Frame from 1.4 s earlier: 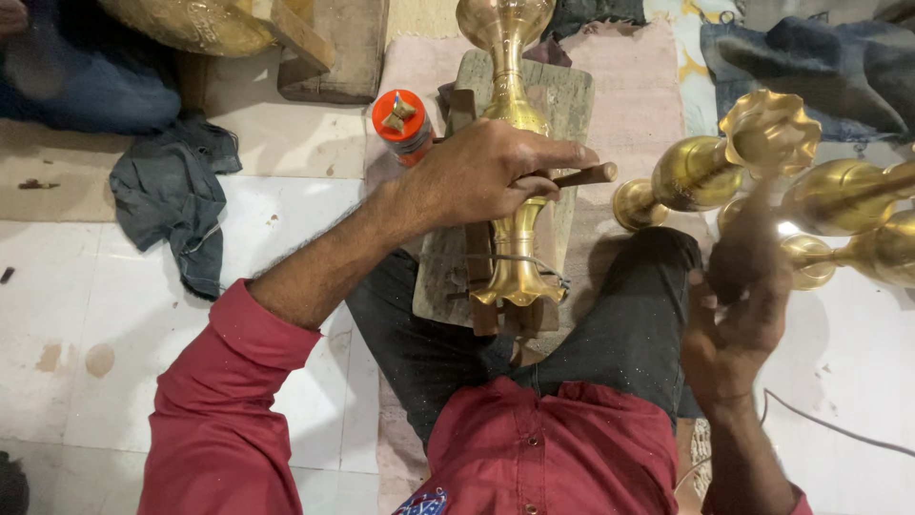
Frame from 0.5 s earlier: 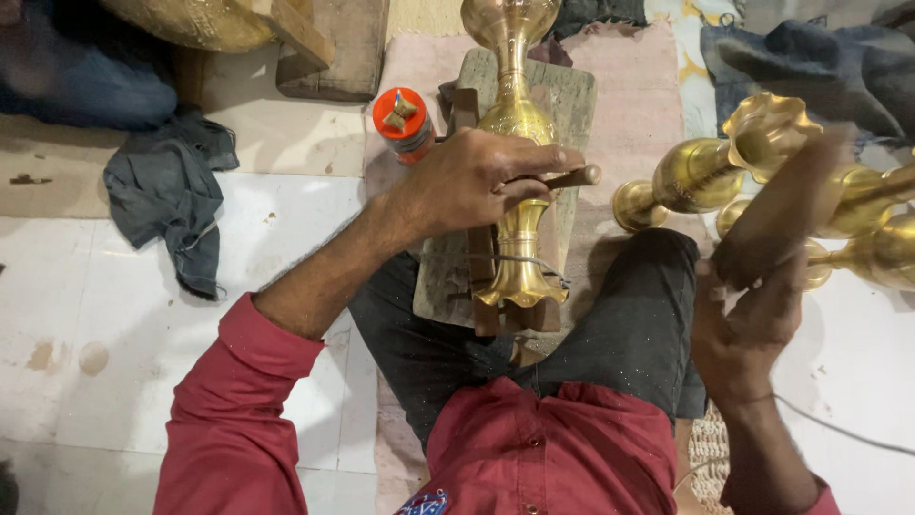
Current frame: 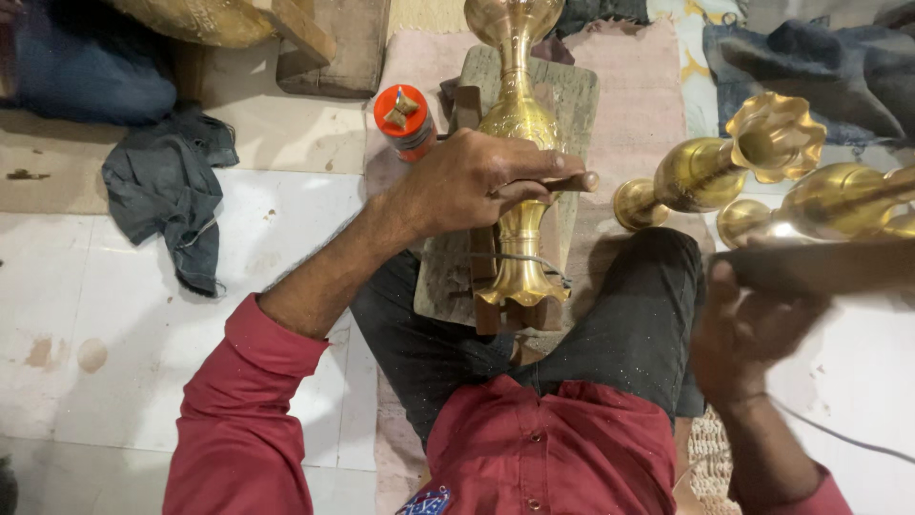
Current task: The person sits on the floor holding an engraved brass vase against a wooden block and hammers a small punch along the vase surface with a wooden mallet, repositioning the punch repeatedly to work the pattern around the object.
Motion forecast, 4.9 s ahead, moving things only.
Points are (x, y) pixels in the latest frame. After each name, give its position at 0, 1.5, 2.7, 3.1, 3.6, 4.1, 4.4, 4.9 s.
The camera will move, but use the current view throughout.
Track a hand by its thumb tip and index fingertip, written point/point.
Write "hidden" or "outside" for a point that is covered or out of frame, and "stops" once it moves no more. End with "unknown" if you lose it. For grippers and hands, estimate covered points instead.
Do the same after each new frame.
wooden mallet stick: (815, 267) (720, 219) (837, 216) (671, 214) (715, 202) (645, 176) (684, 151) (601, 134)
small engraving punch: (560, 183) (668, 191) (655, 199) (617, 198) (594, 189) (553, 182) (544, 181) (501, 158)
left hand: (549, 206)/(578, 171) (653, 198)/(684, 178) (645, 213)/(678, 183) (603, 205)/(638, 180) (581, 204)/(614, 174) (547, 205)/(575, 163) (534, 201)/(552, 164) (498, 180)/(512, 138)
right hand: (718, 254)/(736, 245) (725, 274)/(751, 222) (748, 265)/(796, 225) (691, 268)/(704, 218) (699, 239)/(732, 200) (665, 236)/(674, 176) (660, 219)/(667, 183) (633, 205)/(629, 140)

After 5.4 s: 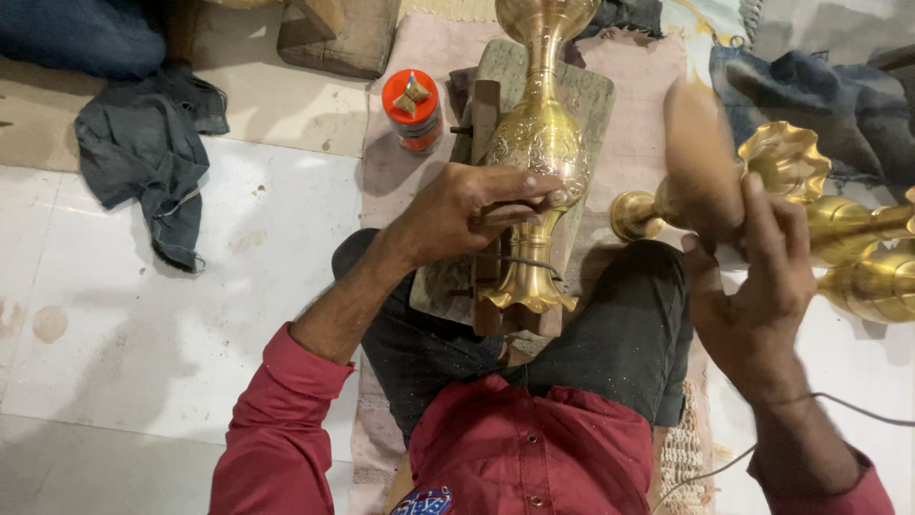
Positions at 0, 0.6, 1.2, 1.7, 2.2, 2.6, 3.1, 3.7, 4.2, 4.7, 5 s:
wooden mallet stick: (706, 169) (603, 164) (696, 179) (722, 178) (737, 153) (715, 161) (802, 148) (721, 160) (694, 148) (661, 156) (707, 130)
small engraving punch: (543, 202) (510, 179) (623, 173) (644, 185) (636, 183) (626, 183) (633, 184) (629, 183) (594, 182) (581, 182) (577, 182)
left hand: (535, 220)/(554, 189) (516, 194)/(529, 168) (612, 201)/(628, 142) (632, 216)/(658, 153) (618, 203)/(647, 158) (613, 205)/(634, 169) (609, 206)/(649, 152) (617, 204)/(639, 155) (593, 208)/(603, 149) (572, 205)/(584, 165) (570, 211)/(582, 163)
right hand: (698, 240)/(702, 194) (674, 221)/(656, 163) (735, 243)/(739, 180) (784, 216)/(771, 169) (782, 207)/(806, 135) (779, 205)/(776, 158) (779, 212)/(825, 137) (780, 210)/(786, 156) (757, 195)/(747, 141) (731, 198)/(717, 155) (718, 207)/(721, 163)

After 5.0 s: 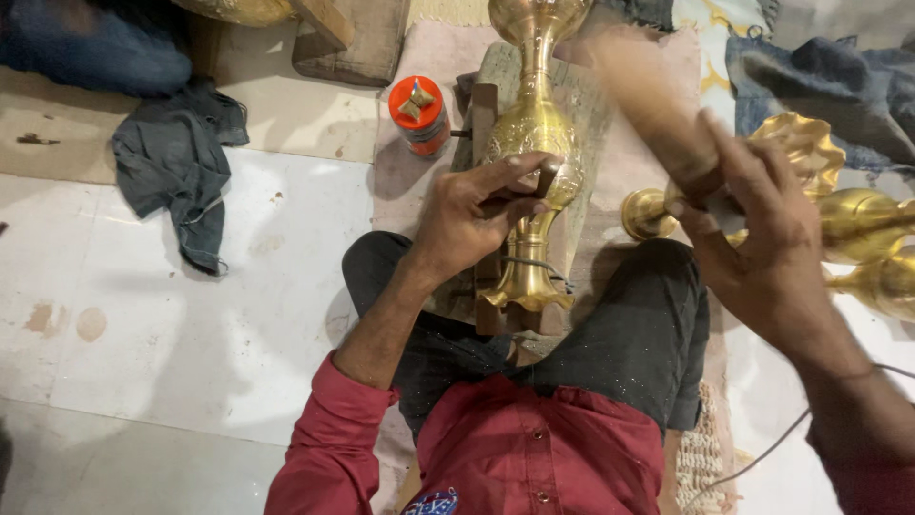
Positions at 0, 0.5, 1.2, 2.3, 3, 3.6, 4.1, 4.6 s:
wooden mallet stick: (666, 126) (656, 155) (626, 115) (615, 121) (563, 145) (514, 106) (495, 104) (497, 131)
small engraving punch: (543, 182) (543, 184) (507, 182) (501, 177) (472, 178) (450, 167) stops
left hand: (540, 211)/(546, 163) (537, 208)/(546, 165) (509, 208)/(505, 159) (499, 203)/(499, 155) (476, 201)/(471, 154) (454, 190)/(443, 143) (454, 187)/(442, 137) (448, 183)/(441, 143)
right hand: (683, 205)/(680, 160) (683, 209)/(670, 164) (666, 205)/(657, 123) (651, 201)/(613, 161) (656, 192)/(609, 141) (607, 168)/(557, 101) (583, 168)/(535, 92) (596, 162)/(530, 109)

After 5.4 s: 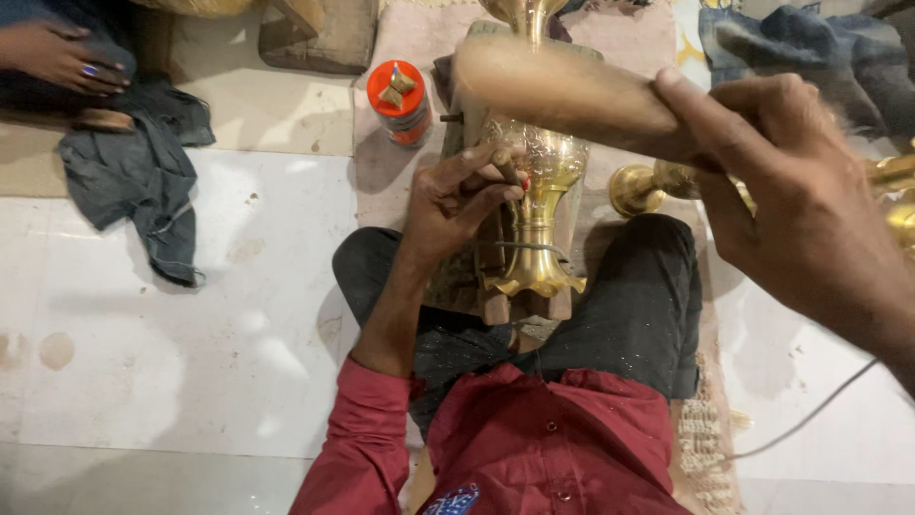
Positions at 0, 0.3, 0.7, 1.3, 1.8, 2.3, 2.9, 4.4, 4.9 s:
wooden mallet stick: (600, 106) (602, 138) (626, 121) (756, 224) (654, 248) (646, 227) (664, 234) (710, 190) (747, 194)
small engraving punch: (510, 172) (507, 173) (497, 158) (509, 142) (523, 195) (559, 209) (536, 196) (695, 169) (695, 166)
engraved brass vase: (533, 146) (533, 146) (533, 146) (533, 146) (552, 125) (549, 137) (545, 135) (540, 122) (540, 122)
left hand: (508, 194)/(503, 156) (504, 186)/(502, 165) (496, 176)/(489, 126) (519, 146)/(492, 104) (529, 192)/(506, 167) (571, 213)/(546, 173) (547, 198)/(527, 171) (674, 186)/(731, 152) (684, 177)/(735, 143)
right hand: (704, 156)/(652, 120) (718, 165)/(664, 105) (713, 182)/(692, 115) (669, 268)/(687, 248) (633, 274)/(651, 254) (601, 277)/(608, 260) (620, 270)/(623, 251) (723, 257)/(751, 201) (759, 250)/(822, 197)

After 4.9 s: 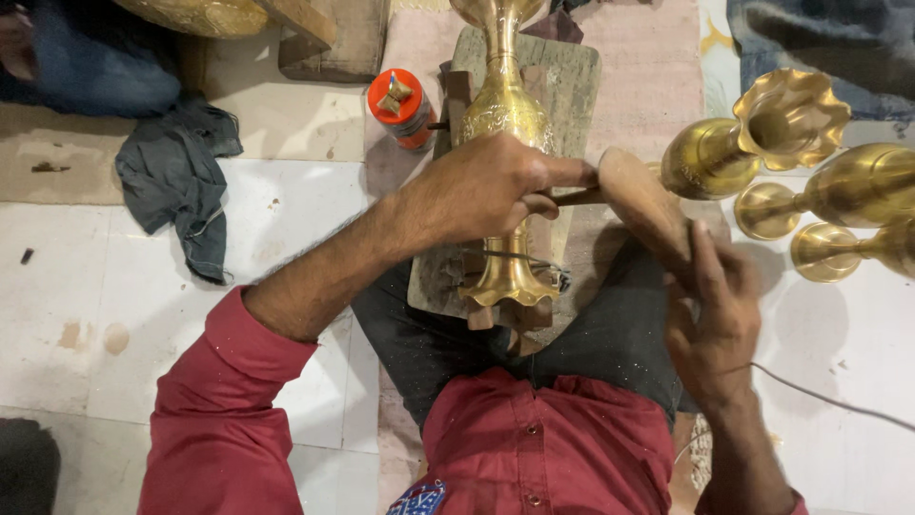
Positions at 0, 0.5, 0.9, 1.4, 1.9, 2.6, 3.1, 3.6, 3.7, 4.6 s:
wooden mallet stick: (655, 222) (614, 232) (603, 225) (703, 231) (703, 227) (605, 206) (564, 188) (534, 171) (519, 181) (539, 104)
small engraving punch: (569, 199) (548, 204) (537, 205) (528, 213) (497, 208) (446, 227) (430, 211) (408, 192) (414, 186) (432, 181)
left hand: (560, 210)/(606, 175) (530, 219)/(571, 184) (520, 223)/(554, 188) (511, 229)/(552, 195) (488, 233)/(516, 186) (439, 247)/(463, 211) (422, 228)/(433, 193) (418, 211)/(414, 169) (419, 214)/(412, 163) (424, 202)/(425, 156)
right hand: (674, 281)/(723, 228) (637, 295)/(660, 232) (632, 284)/(645, 224) (656, 283)/(716, 231) (653, 277)/(698, 221) (617, 281)/(627, 219) (592, 256)/(558, 211) (584, 255)/(574, 176) (582, 259)/(566, 182) (569, 188)/(563, 103)

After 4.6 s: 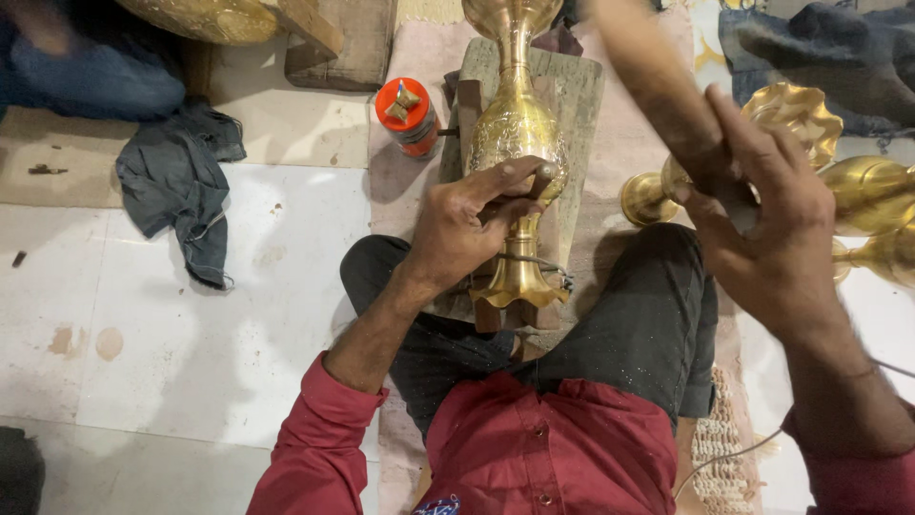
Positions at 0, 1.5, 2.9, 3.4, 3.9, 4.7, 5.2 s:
wooden mallet stick: (675, 107) (667, 149) (606, 162) (637, 139) (602, 166) (613, 160) (605, 158)
small engraving punch: (539, 185) (546, 182) (539, 190) (538, 188) (535, 189) (520, 190) (500, 189)
left hand: (524, 206)/(539, 159) (543, 212)/(550, 155) (539, 213)/(537, 166) (533, 212)/(535, 174) (532, 210)/(531, 177) (522, 210)/(523, 172) (507, 207)/(492, 167)
right hand: (696, 192)/(712, 106) (686, 202)/(713, 127) (680, 204)/(657, 146) (688, 205)/(667, 161) (686, 200)/(662, 160) (687, 203)/(662, 163) (701, 170)/(635, 140)

